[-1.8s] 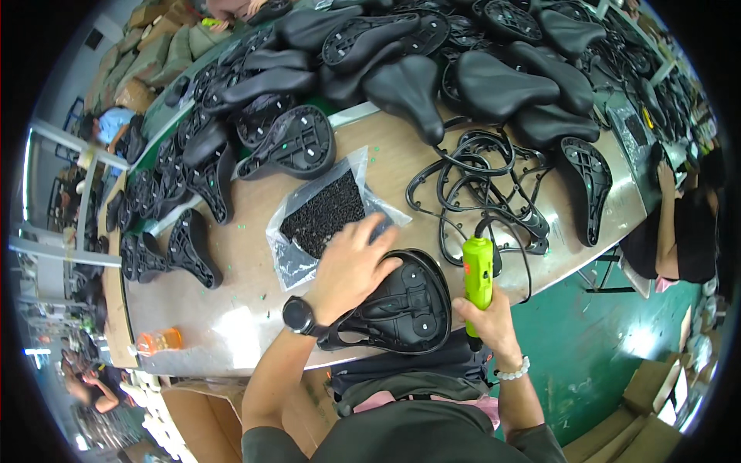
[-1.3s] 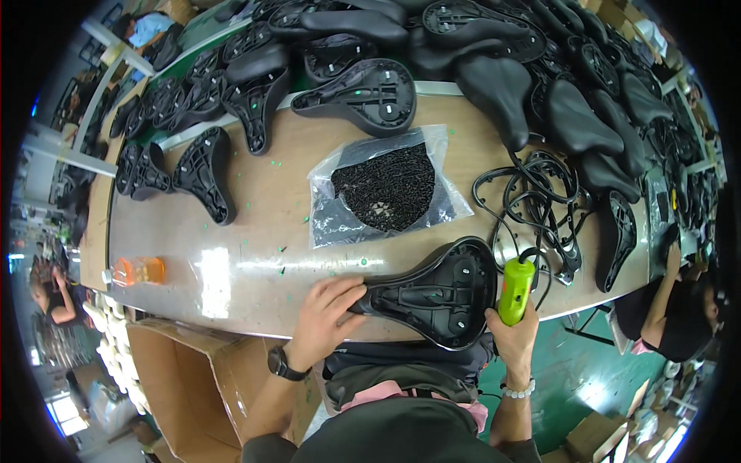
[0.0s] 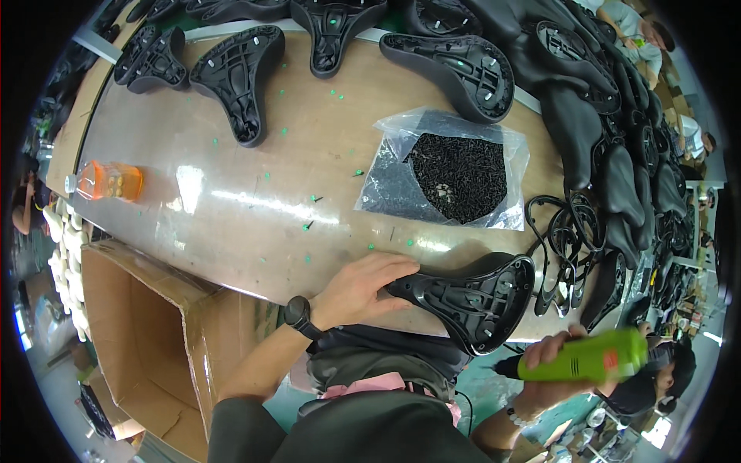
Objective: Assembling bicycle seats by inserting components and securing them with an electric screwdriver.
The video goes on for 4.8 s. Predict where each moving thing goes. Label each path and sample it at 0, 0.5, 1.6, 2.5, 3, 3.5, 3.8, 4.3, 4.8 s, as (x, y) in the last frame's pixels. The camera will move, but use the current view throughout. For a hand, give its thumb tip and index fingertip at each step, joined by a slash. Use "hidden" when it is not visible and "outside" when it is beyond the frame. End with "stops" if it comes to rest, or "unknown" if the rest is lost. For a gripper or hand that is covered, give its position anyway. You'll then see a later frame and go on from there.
green electric screwdriver: (579, 359) (502, 361) (602, 373) (579, 425) (596, 426) (517, 315) (514, 319) (511, 317) (606, 348)
black bicycle seat: (469, 299) (475, 281) (466, 294) (466, 294) (466, 294) (466, 308) (464, 313) stops
left hand: (408, 306)/(416, 265) (410, 306)/(418, 266) (453, 179)/(451, 170) (493, 303)/(504, 312) (523, 314)/(526, 296) (509, 275)/(514, 263) (507, 287)/(519, 269) (493, 307)/(508, 273) (493, 312)/(507, 276)
right hand: (588, 373)/(573, 323) (470, 383)/(481, 307) (615, 410)/(626, 325) outside/(618, 411) outside/(618, 400) (491, 328)/(505, 317) (490, 331)/(506, 316) (495, 329)/(506, 313) (595, 399)/(605, 312)

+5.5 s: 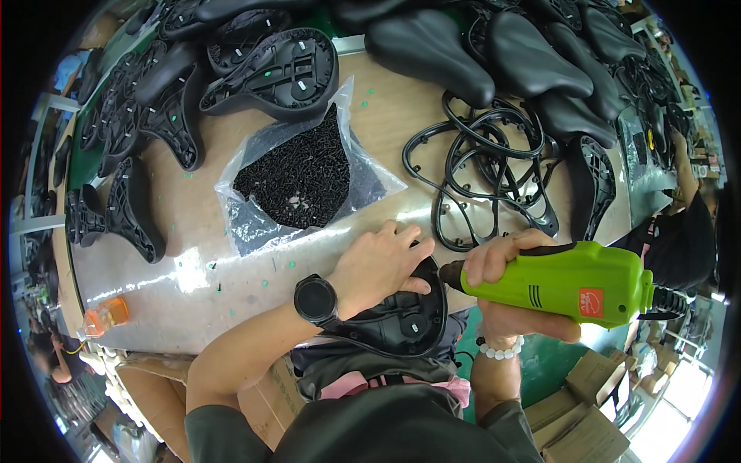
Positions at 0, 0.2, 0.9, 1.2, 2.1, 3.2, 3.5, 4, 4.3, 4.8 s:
green electric screwdriver: (551, 285) (549, 281) (548, 321) (560, 348) (537, 307) (541, 267) (540, 244) (576, 338) (510, 320) (508, 333)
black bicycle seat: (394, 313) (393, 313) (391, 315) (389, 320) (392, 317) (392, 319) (394, 317) (382, 308) (348, 290) (348, 290)
left hand: (425, 291)/(421, 246) (424, 291)/(420, 246) (427, 290)/(423, 245) (429, 293)/(427, 270) (416, 298)/(429, 247) (416, 294)/(430, 253) (415, 292)/(429, 253) (400, 281)/(414, 236) (291, 193)/(281, 174) (279, 196)/(273, 201)
right hand: (576, 359)/(518, 232) (573, 362)/(514, 233) (558, 401)/(526, 267) (570, 428)/(560, 303) (542, 391)/(503, 249) (596, 306)/(516, 230) (600, 275)/(506, 212) (598, 391)/(538, 300) (522, 352)/(467, 259) (485, 360)/(471, 257)

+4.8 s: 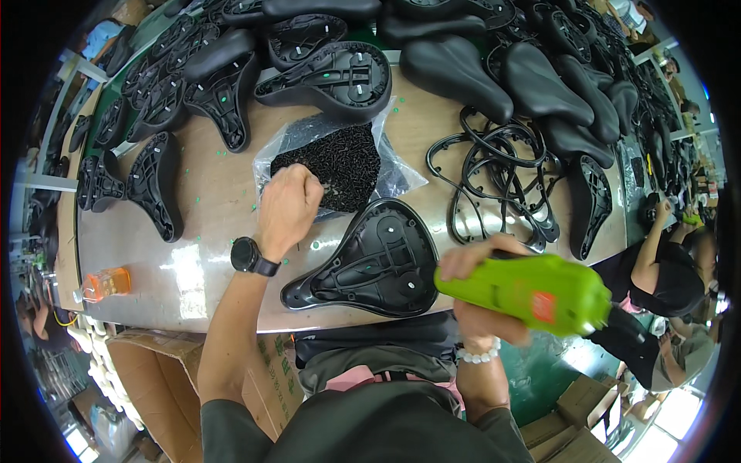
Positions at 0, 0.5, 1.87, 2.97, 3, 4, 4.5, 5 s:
green electric screwdriver: (527, 292) (558, 351) (535, 295) (529, 316) (527, 315) (511, 368) (481, 368) (486, 361)
left hand: (313, 178)/(307, 182) (425, 295)/(425, 279) (400, 317)/(397, 310) (316, 168)/(315, 158) (317, 170)/(315, 160) (405, 303)/(380, 292) (401, 287)/(380, 286) (397, 301)/(395, 286)
right hand: (508, 316)/(494, 229) (567, 427)/(557, 307) (548, 368)/(505, 251) (562, 401)/(509, 250) (560, 404)/(509, 251) (518, 440)/(495, 325) (461, 418)/(451, 334) (506, 446)/(468, 306)

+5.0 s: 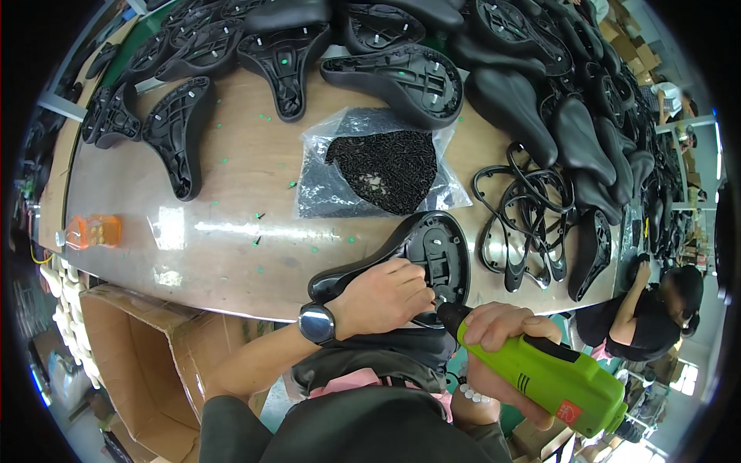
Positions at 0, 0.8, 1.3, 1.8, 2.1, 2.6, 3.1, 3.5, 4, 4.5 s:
green electric screwdriver: (535, 370) (493, 318) (474, 283) (507, 375) (497, 399) (495, 381) (444, 410) (449, 385) (494, 363) (519, 377)
left hand: (423, 310)/(426, 296) (358, 174)/(351, 170) (380, 274)/(374, 264) (363, 263)/(363, 253) (372, 274)/(380, 268) (381, 293)/(374, 290) (385, 296)/(383, 290) (385, 300)/(386, 290) (391, 310)/(398, 293) (405, 318)/(418, 300)
right hand: (536, 444)/(534, 324) (503, 414)/(458, 260) (464, 367)/(422, 222) (522, 459)/(530, 324) outside/(523, 356) (500, 451)/(480, 330) (407, 391)/(427, 373) (416, 415)/(418, 336) (512, 432)/(473, 320) (525, 451)/(502, 332)

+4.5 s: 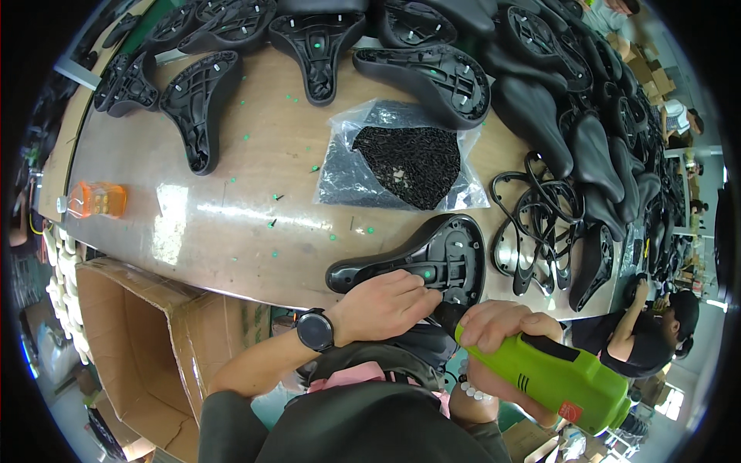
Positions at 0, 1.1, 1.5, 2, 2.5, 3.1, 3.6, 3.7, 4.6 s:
green electric screwdriver: (538, 370) (564, 323) (566, 338) (557, 331) (559, 333) (555, 338) (549, 325) (543, 313) (512, 285)
black bicycle seat: (423, 269) (104, 448) hidden hidden hidden hidden hidden hidden hidden
black bicycle seat: (317, 51) (317, 51) (309, 45) (208, 125) (439, 271) (498, 284) (498, 284) (498, 284) (448, 269)
black bicycle seat: (319, 1) (319, 1) (319, 1) (272, 43) (274, 66) stops
black plastic seat trim ring: (516, 243) (516, 243) (516, 243) (516, 243) (516, 243) (515, 232) (506, 200) (515, 192) (441, 265)
left hand: (418, 311)/(433, 295) (177, 253)/(198, 241) (321, 89)/(301, 69) (198, 180)/(213, 169) (358, 293)/(364, 271) (524, 276)/(502, 260) (489, 192)/(488, 175) (498, 191)/(494, 173) (377, 300)/(380, 276)
right hand: (537, 445)/(528, 325) (606, 333)/(576, 295) (596, 348)/(565, 314) (582, 342)/(552, 314) (582, 345)/(555, 315) (570, 350)/(553, 322) (568, 335)/(547, 310) (564, 322)/(536, 300) (488, 290)/(497, 281)

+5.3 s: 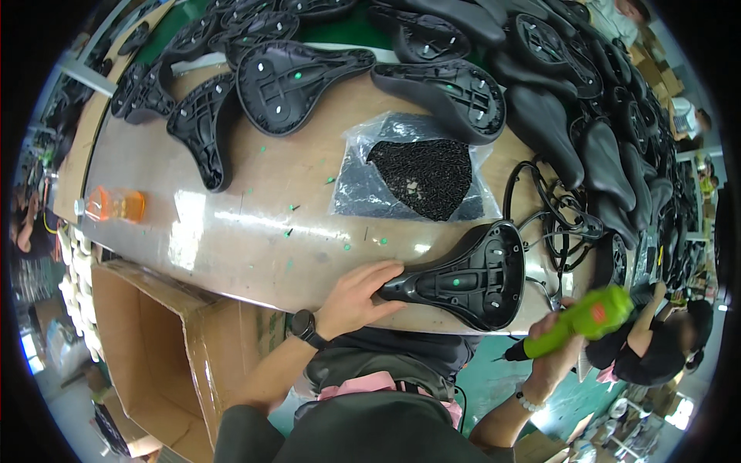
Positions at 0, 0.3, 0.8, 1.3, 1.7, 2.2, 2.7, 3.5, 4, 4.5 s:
green electric screwdriver: (573, 326) (523, 390) (454, 357) (536, 329) (572, 355) (577, 406) (602, 374) (507, 299) (508, 307) (512, 310)
black bicycle seat: (465, 280) (465, 279) (464, 269) (447, 280) (447, 280) (447, 280) (447, 280) (456, 289) (455, 294) (448, 296)
black plastic seat trim ring: (465, 278) (467, 278) (466, 268) (447, 279) (447, 279) (447, 279) (447, 279) (456, 287) (455, 292) (448, 294)
left hand: (400, 306)/(398, 268) (405, 306)/(404, 268) (405, 308)/(403, 270) (394, 242)/(387, 216) (407, 167)/(398, 164) (469, 319)/(467, 309) (440, 193)/(439, 169) (473, 252)/(479, 223) (482, 254)/(480, 226) (481, 252)/(473, 238)
right hand: (565, 329)/(561, 298) (529, 448)/(534, 347) (441, 418)/(422, 300) (577, 388)/(534, 279) (590, 400)/(585, 297) outside/(594, 363) (597, 434)/(609, 333) (484, 315)/(497, 307) stops

